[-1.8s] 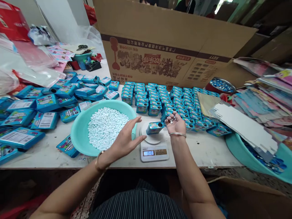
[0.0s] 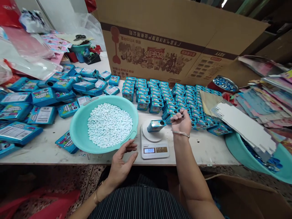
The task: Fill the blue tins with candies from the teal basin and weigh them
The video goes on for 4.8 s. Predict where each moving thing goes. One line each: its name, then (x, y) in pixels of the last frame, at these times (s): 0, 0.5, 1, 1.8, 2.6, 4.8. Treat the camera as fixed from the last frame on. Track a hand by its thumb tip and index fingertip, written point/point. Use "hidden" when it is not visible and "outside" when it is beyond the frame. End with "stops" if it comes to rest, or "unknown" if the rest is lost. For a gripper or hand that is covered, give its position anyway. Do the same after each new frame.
blue candy tin: (67, 142) (67, 142) (67, 142) (67, 142) (67, 142) (59, 146)
left hand: (135, 152)/(133, 141) (138, 151)/(136, 139) (136, 150)/(134, 139) (134, 144)/(131, 131) (158, 132)/(158, 120) (81, 145)/(75, 134)
right hand: (185, 107)/(182, 113) (174, 116)/(172, 120) (163, 118)/(161, 120) (191, 131)/(189, 135) (163, 113)/(163, 112) (106, 111)/(112, 110)

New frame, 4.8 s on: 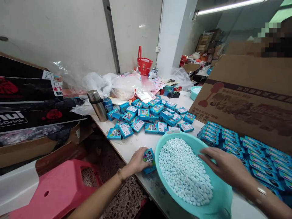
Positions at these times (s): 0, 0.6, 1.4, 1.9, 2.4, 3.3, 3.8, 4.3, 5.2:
blue candy tin: (149, 161) (136, 148) (163, 161) hidden outside (188, 147) (192, 160) (197, 157) (194, 155)
blue candy tin: (151, 128) (148, 131) (162, 178) outside (198, 193) (174, 150) (180, 161) (179, 155) (178, 156)
left hand: (150, 165)/(149, 150) (140, 154)/(137, 147) (160, 154)/(158, 147) outside/(238, 213) (207, 215)/(192, 162) (175, 155)/(178, 136) (177, 166)/(182, 151) (178, 162)/(184, 145) (178, 161)/(180, 144)
right hand: (198, 156)/(199, 155) (152, 139)/(150, 128) (173, 188)/(162, 173) outside outside/(231, 178) (185, 164)/(182, 159) unknown

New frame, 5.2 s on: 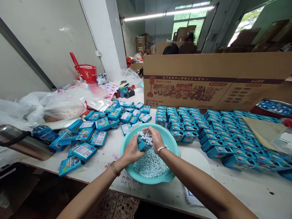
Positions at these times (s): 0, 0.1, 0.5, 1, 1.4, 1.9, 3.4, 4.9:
left hand: (143, 151)/(140, 135) (143, 151)/(140, 135) (140, 155)/(142, 140) (144, 153)/(146, 139) (145, 147)/(141, 133) (147, 148)/(142, 133) (147, 152)/(142, 134) (147, 153)/(141, 138)
right hand: (149, 124)/(144, 130) (148, 124)/(143, 131) (152, 131)/(151, 131) (151, 129)/(151, 129) (149, 122)/(148, 124) (149, 122)/(147, 126) (158, 130)/(151, 127) (156, 128)/(156, 131)

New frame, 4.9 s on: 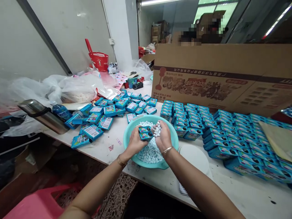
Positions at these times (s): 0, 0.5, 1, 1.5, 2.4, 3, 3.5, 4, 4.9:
blue candy tin: (145, 130) (148, 131) (146, 131) (145, 129) (198, 150) (199, 154) stops
blue candy tin: (146, 136) (148, 138) (144, 139) (144, 136) (199, 160) (182, 191) (167, 181) (168, 177) (168, 175)
handful of pale candies: (157, 130) (156, 126) (162, 126) (169, 130) (257, 186) (251, 186) (241, 157) (223, 146) (251, 168)
left hand: (147, 142)/(143, 128) (148, 144)/(147, 129) (147, 146)/(145, 129) (148, 143)/(144, 125) (202, 168)/(194, 144) (182, 195)/(184, 177) (170, 186)/(168, 172) (172, 182)/(170, 179) (152, 200)/(148, 181)
right hand: (159, 119)/(159, 122) (157, 116)/(158, 119) (161, 119)/(164, 122) (169, 122)/(171, 124) (257, 174)/(258, 181) (250, 176)/(254, 180) (245, 147)/(243, 152) (232, 132)/(225, 139) (258, 159)/(257, 165)

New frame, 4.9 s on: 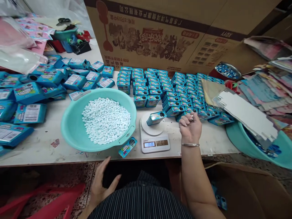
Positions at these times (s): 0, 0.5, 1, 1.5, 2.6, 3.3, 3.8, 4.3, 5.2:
blue candy tin: (156, 118) (156, 118) (159, 116) (174, 113) hidden hidden hidden hidden hidden
blue candy tin: (128, 147) (128, 147) (128, 147) (128, 147) hidden (133, 142) (144, 146) (158, 118) (156, 119)
handful of pale candies: (190, 118) (184, 112) hidden hidden hidden hidden (182, 118) (189, 120) (176, 112)
left hand: (117, 172)/(110, 159) (129, 147)/(127, 132) (158, 121)/(159, 114) (173, 116)/(174, 111) (210, 128)/(215, 110) (136, 157)/(137, 140) (139, 150)/(144, 132) (157, 123)/(162, 103) (149, 125)/(149, 103)
right hand: (195, 110)/(193, 115) (178, 108)/(178, 113) (164, 118)/(162, 118) (187, 118)/(182, 120) (223, 136)/(217, 137) (196, 121)/(194, 124) (182, 111)/(181, 115) (189, 114)/(190, 117) (180, 103)/(180, 106)

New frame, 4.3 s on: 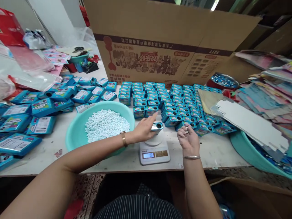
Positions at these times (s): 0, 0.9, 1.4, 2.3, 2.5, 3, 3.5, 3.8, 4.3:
handful of pale candies: (186, 130) (172, 121) (164, 121) hidden hidden hidden hidden hidden hidden
handful of pale candies: hidden hidden hidden hidden hidden (109, 127) (180, 123) (171, 120) (166, 117)
left hand: (155, 132)/(159, 113) (146, 134)/(146, 113) (158, 134)/(157, 121) (86, 138)/(73, 125) (84, 138)/(71, 127) (82, 138)/(73, 128) (151, 138)/(154, 127) (158, 136)/(159, 122) (155, 134)/(156, 123)
right hand: (187, 123)/(187, 126) (175, 113)/(175, 115) (167, 113)/(167, 113) (96, 151)/(99, 141) (99, 141)/(101, 140) (111, 119)/(108, 120) (181, 111)/(180, 116) (176, 108)/(173, 113) (171, 105)/(167, 111)

